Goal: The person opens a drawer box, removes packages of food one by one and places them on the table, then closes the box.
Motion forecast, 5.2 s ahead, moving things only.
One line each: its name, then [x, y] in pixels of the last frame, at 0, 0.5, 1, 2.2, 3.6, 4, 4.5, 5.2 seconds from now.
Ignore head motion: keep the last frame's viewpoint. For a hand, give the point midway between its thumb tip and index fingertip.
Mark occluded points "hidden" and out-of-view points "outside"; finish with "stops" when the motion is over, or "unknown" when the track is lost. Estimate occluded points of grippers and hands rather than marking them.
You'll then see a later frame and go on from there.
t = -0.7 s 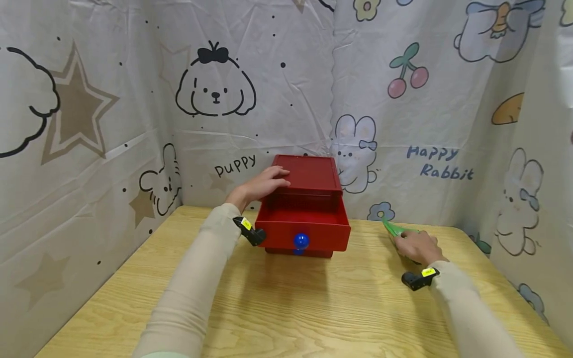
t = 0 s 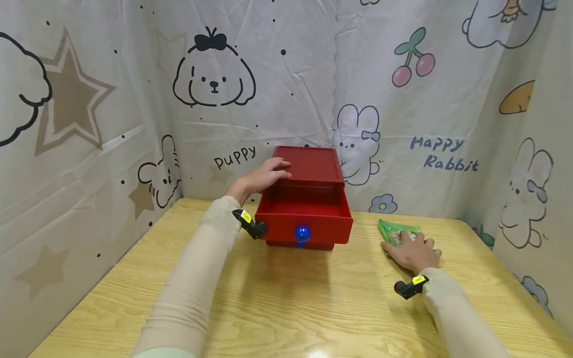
green food packet: [397, 233] [397, 234] [399, 233] [407, 244] stops
right hand: [390, 236] [387, 237] [388, 238] [374, 223] [349, 227] [340, 236] [330, 249] [311, 269]

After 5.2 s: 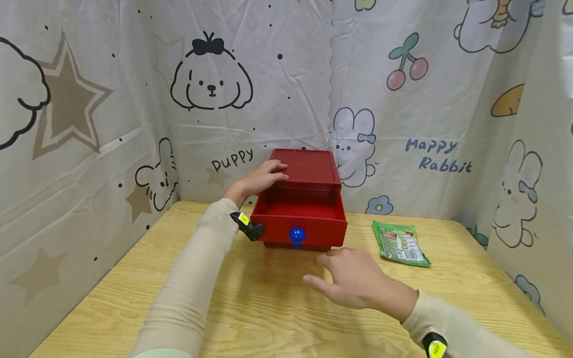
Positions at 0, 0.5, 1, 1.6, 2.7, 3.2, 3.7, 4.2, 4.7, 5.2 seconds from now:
right hand: [309, 270] [288, 268] [289, 243] [292, 235] [292, 229] [294, 228] [294, 228] [294, 227] [293, 225] [295, 221]

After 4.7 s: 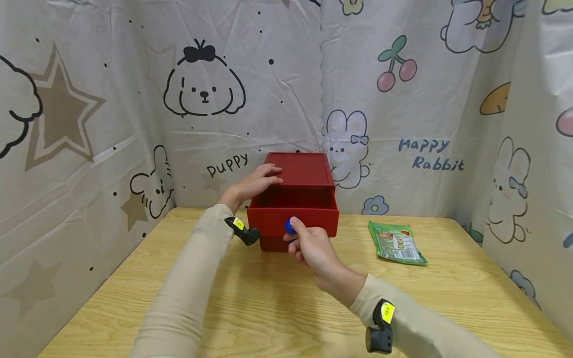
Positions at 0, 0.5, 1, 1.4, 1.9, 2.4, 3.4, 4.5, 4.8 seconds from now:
red drawer with blue knob: [293, 215] [295, 212] [294, 212] [294, 211] [294, 208] [294, 208] [295, 204] stops
right hand: [288, 228] [289, 224] [289, 224] [289, 223] [289, 220] [289, 218] [290, 214] [290, 208] [290, 206]

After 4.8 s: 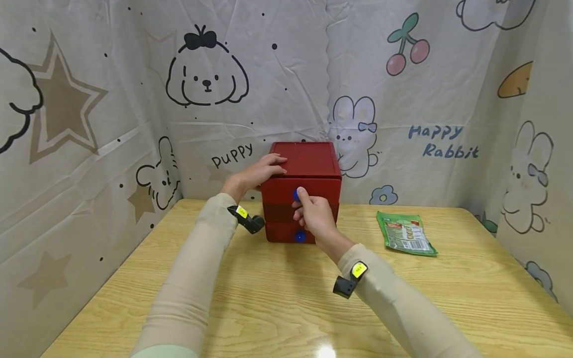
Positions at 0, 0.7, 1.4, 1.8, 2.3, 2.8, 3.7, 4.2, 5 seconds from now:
right hand: [295, 198] [296, 194] [296, 192] [302, 202] [301, 215] [293, 214] stops

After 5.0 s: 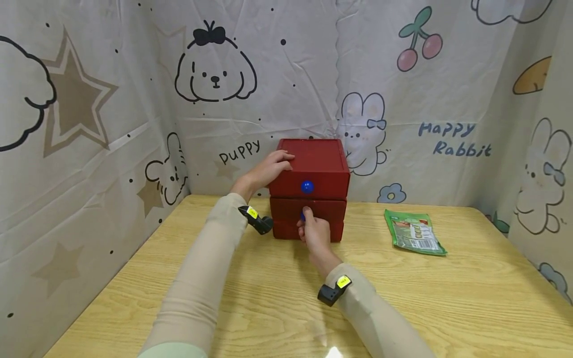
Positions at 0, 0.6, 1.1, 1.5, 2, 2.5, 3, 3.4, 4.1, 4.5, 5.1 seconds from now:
dark red drawer with blue knob: [308, 212] [309, 214] [309, 215] [309, 217] [309, 218] [310, 220] [310, 221] [310, 223] [311, 226] [311, 228] [310, 231]
right hand: [301, 215] [301, 217] [301, 218] [301, 220] [301, 222] [301, 223] [301, 225] [300, 228] [301, 232] [301, 235] [300, 240]

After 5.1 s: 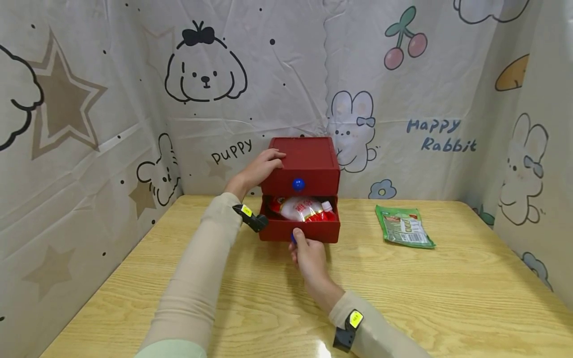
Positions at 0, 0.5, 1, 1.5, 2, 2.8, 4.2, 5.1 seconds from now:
dark red drawer with blue knob: [299, 226] [299, 230] [299, 233] [298, 237] [298, 239] [298, 243] stops
red and white spouted food pouch: [302, 210] [302, 210] [302, 210] [302, 210] [302, 210] [302, 210] [302, 210] [274, 220]
right hand: [292, 237] [292, 241] [292, 245] [291, 250] [291, 253] [291, 258] [287, 215] [286, 220]

